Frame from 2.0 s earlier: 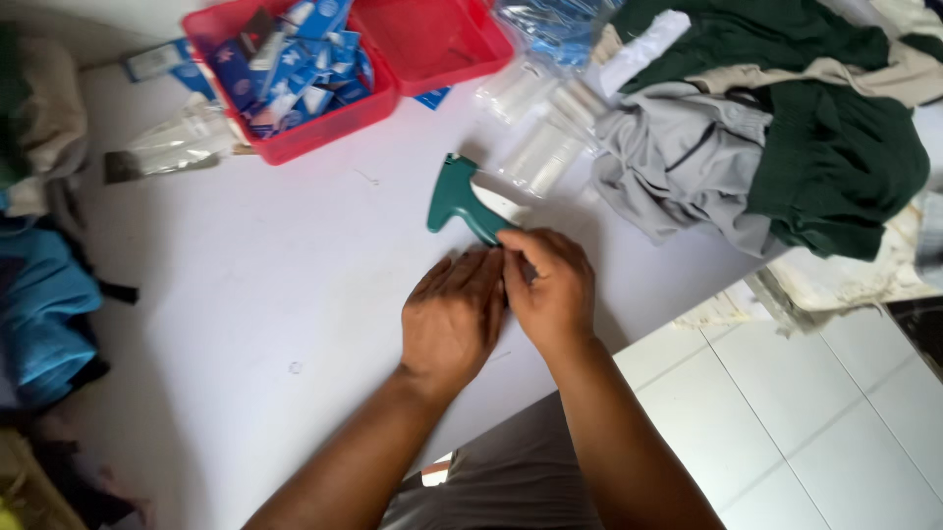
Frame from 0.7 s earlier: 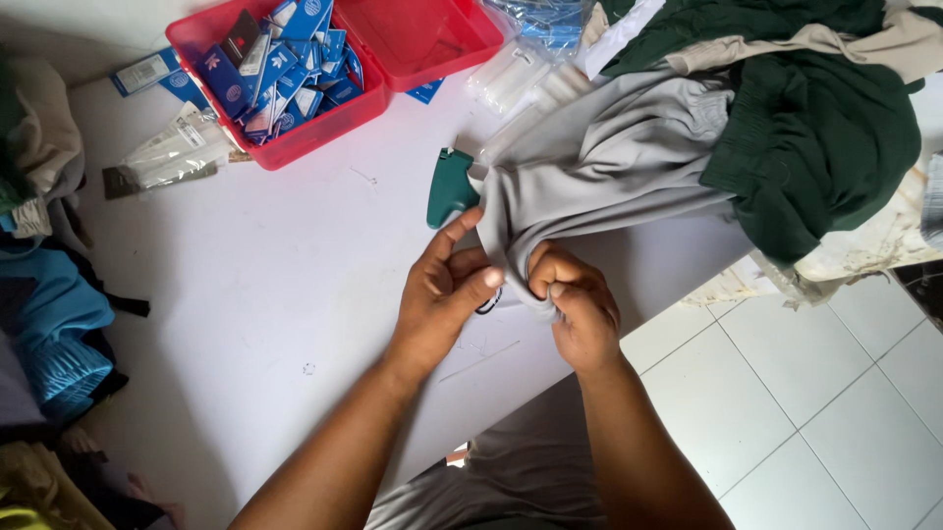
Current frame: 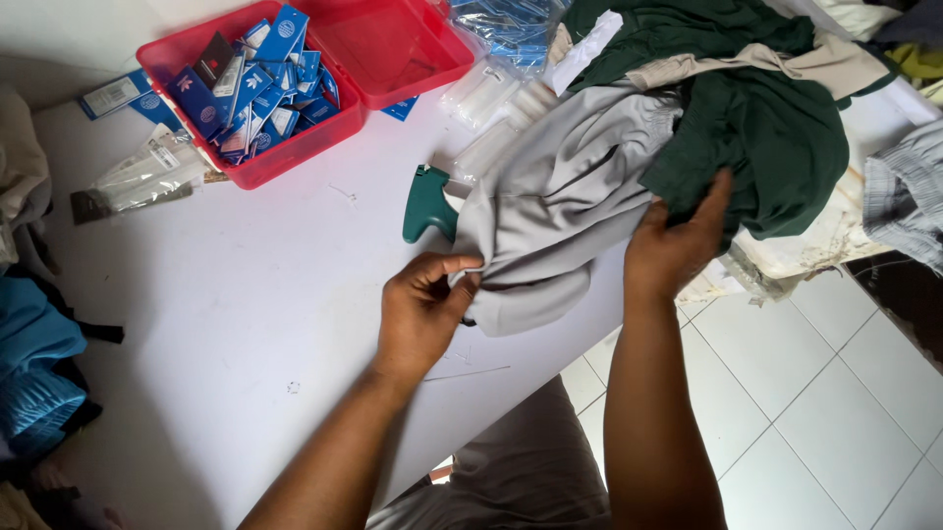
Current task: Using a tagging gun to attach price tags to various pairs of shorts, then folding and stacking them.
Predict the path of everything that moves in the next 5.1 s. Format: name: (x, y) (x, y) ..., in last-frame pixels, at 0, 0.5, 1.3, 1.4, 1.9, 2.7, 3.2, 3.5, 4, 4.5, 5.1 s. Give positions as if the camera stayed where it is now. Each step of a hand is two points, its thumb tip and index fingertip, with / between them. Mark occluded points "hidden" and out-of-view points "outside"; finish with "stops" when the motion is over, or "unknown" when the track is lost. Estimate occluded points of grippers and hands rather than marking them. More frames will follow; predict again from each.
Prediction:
dark green shorts: (751, 152) (668, 164) (434, 274) (388, 273) (147, 378) (52, 322) (82, 337) (99, 346) (56, 389) (187, 343) (154, 331)
light gray shorts: (567, 199) (512, 220) (544, 195) stops
white plastic fastener strip: (536, 224) (536, 224) (536, 224) (536, 224) (536, 224) (536, 224) (536, 224) (536, 224) (385, 263) (367, 178) (360, 86)
left hand: (476, 291)/(481, 274) (444, 274)/(454, 242) (179, 282)/(191, 260) (108, 293)/(129, 264) (175, 274)/(149, 260) outside outside outside outside (171, 252)/(154, 227) (56, 246)/(44, 242)
right hand: (661, 214)/(715, 185) (550, 265)/(556, 237) (537, 270)/(552, 258) (522, 256)/(555, 230) (328, 433)/(332, 429) (372, 247)/(339, 239) (391, 251)/(390, 234) (342, 245)/(321, 240) (368, 305)/(379, 283) (394, 204)/(388, 196) (258, 319)/(244, 278)

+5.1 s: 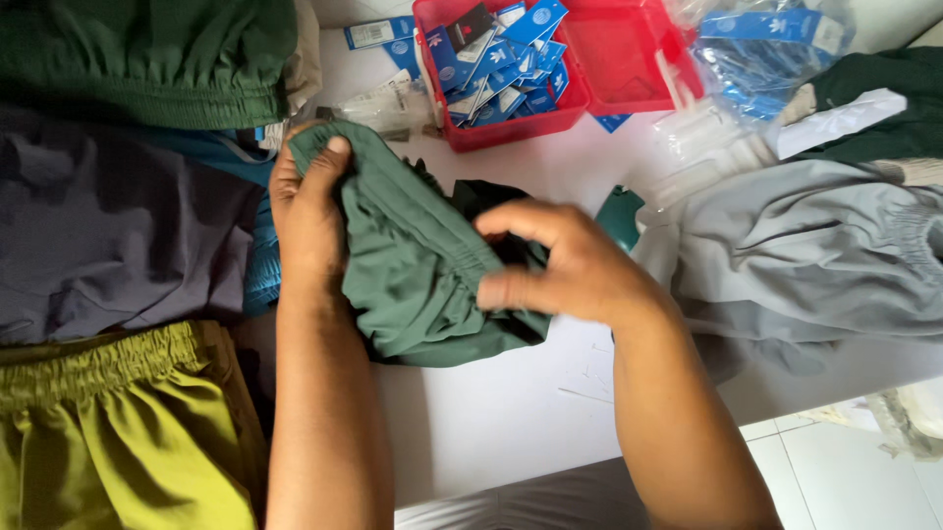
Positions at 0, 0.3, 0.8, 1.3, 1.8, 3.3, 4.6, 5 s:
dark green shorts: (427, 258) (443, 233) (467, 296) (368, 250) (379, 279) (463, 193) (399, 217) (357, 251)
left hand: (345, 150)/(336, 143) (291, 142)/(287, 135) (484, 232)/(493, 185) (140, 181)/(148, 143) (194, 175)/(196, 149) (352, 202)/(327, 145) (288, 192)/(296, 140) (183, 272)/(221, 167)
right hand: (487, 276)/(482, 234) (542, 213)/(537, 198) (509, 190)/(507, 168) (562, 242)/(580, 238) (432, 254)/(424, 221) (638, 159)/(645, 185) (486, 169)/(508, 137) (484, 250)/(473, 244)

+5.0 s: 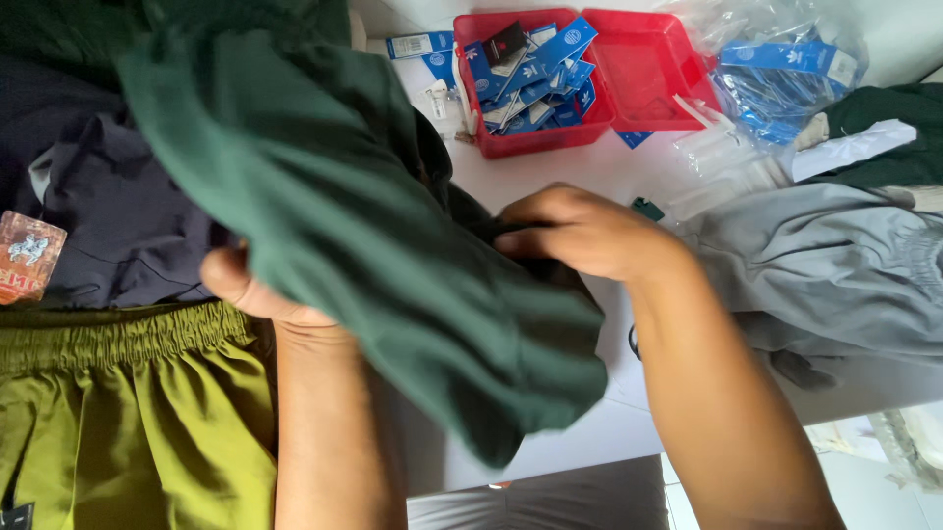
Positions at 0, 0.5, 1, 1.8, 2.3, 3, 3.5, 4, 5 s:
dark green shorts: (398, 243) (516, 274) (505, 285) (502, 338) (510, 317) (578, 99) (527, 380) (512, 290) (490, 329)
left hand: (241, 253)/(282, 160) (458, 202)/(417, 163) (381, 219)/(361, 173) (403, 283)/(363, 282) (419, 225)/(408, 223) outside (421, 419)/(431, 417) (415, 296)/(416, 280) (346, 324)/(356, 280)
right hand: (515, 248)/(504, 243) (582, 191)/(587, 167) (611, 260)/(617, 217) (612, 283)/(607, 304) (598, 285)/(602, 264) outside (640, 458)/(609, 398) (627, 267)/(632, 248) (669, 251)/(654, 233)

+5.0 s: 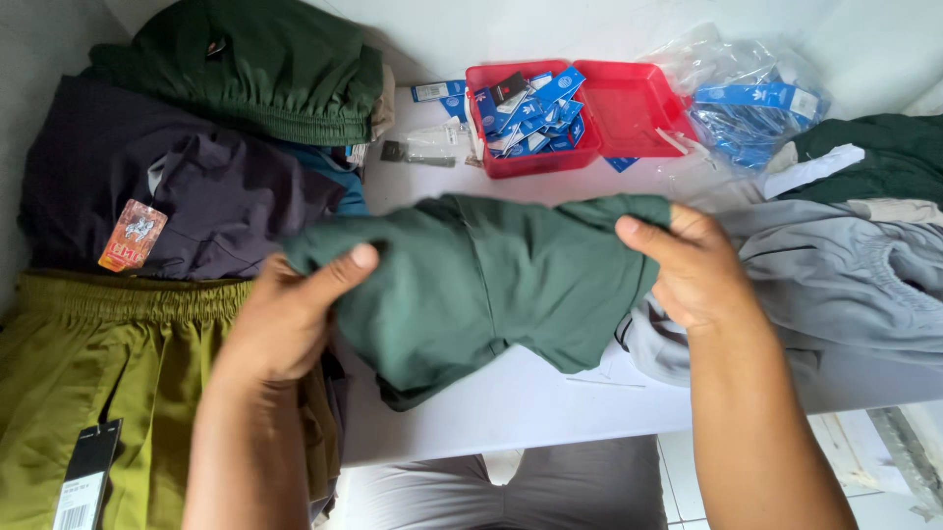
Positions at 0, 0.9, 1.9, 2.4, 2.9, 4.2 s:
dark green shorts: (479, 287) (489, 273) (506, 253) (495, 126) (489, 274) (488, 286)
left hand: (370, 265)/(378, 243) (393, 249)/(387, 232) (322, 204)/(285, 154) (300, 158)/(274, 120) (395, 334)/(358, 287) (485, 289)/(475, 271)
right hand: (625, 234)/(614, 221) (643, 217)/(640, 213) (693, 189)/(693, 167) (673, 167)/(688, 164) (604, 310)/(623, 269) (506, 285)/(508, 279)

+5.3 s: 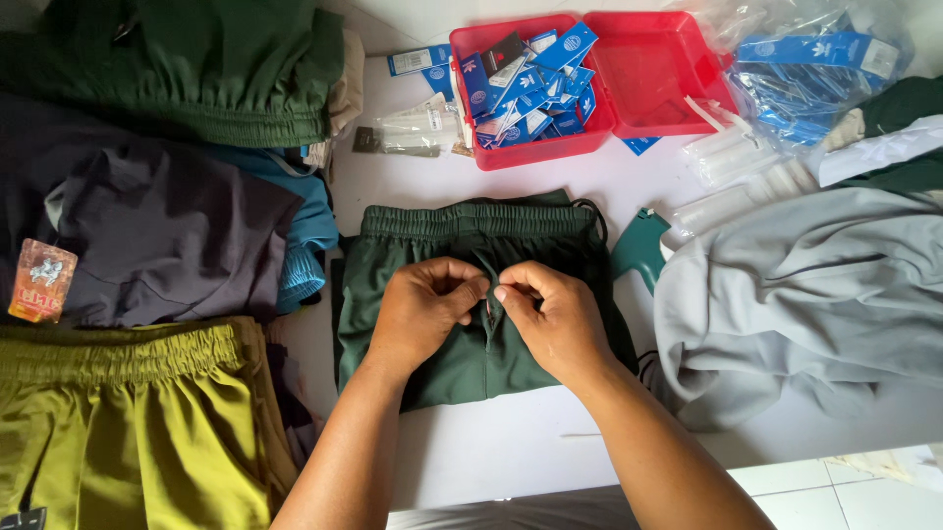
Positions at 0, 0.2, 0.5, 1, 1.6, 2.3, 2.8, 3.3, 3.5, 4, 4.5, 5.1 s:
light gray shorts: (803, 294) (803, 294) (803, 294) (932, 309) (916, 309) (785, 300) stops
blue price tag: (639, 144) (639, 144) (639, 144) (639, 144) (639, 144) (639, 144) (579, 182) (586, 183) (588, 172) (524, 303) (525, 320) (538, 316)
left hand: (488, 291)/(488, 289) (488, 292)/(486, 290) (484, 295)/(485, 287) (482, 293)/(481, 285) (489, 295)/(487, 287) (491, 295)/(490, 288) (491, 294)/(492, 287) (491, 299)/(493, 288) (491, 302)/(493, 289) (485, 291)/(489, 284) (480, 299)/(477, 285) (493, 315)/(474, 301)
right hand: (504, 299)/(500, 291) (504, 300)/(499, 293) (526, 286)/(525, 278) (706, 256)/(722, 252) (682, 257)/(697, 242) (566, 223)/(571, 210) (584, 196)/(581, 182) (595, 203)/(583, 186) (599, 182)/(597, 178) (521, 294)/(513, 298) (509, 309)/(502, 315) (528, 306)/(518, 306)

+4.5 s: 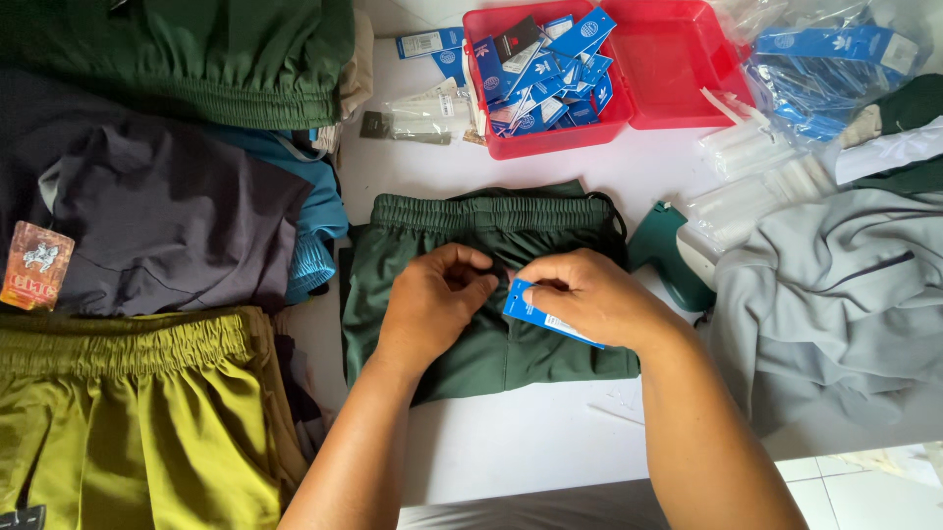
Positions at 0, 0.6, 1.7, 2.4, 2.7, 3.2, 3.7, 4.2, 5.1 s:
blue price tag: (548, 314) (559, 309) (560, 288) (533, 304) (523, 305) (521, 306) (531, 303) (527, 306) (520, 306)
left hand: (496, 291)/(492, 277) (510, 307)/(489, 293) (503, 310)/(504, 298) (475, 305)/(471, 279) (496, 301)/(471, 276) (459, 288)/(463, 274) (489, 275)/(494, 285) (492, 273)/(501, 281) (488, 293)/(493, 279)
right hand: (528, 302)/(520, 308) (546, 299)/(535, 299) (555, 279)/(541, 282) (528, 276)/(561, 315) (513, 292)/(510, 292) (513, 285)/(509, 282) (510, 279)/(505, 283) (507, 283)/(505, 288) (512, 283)/(499, 250)

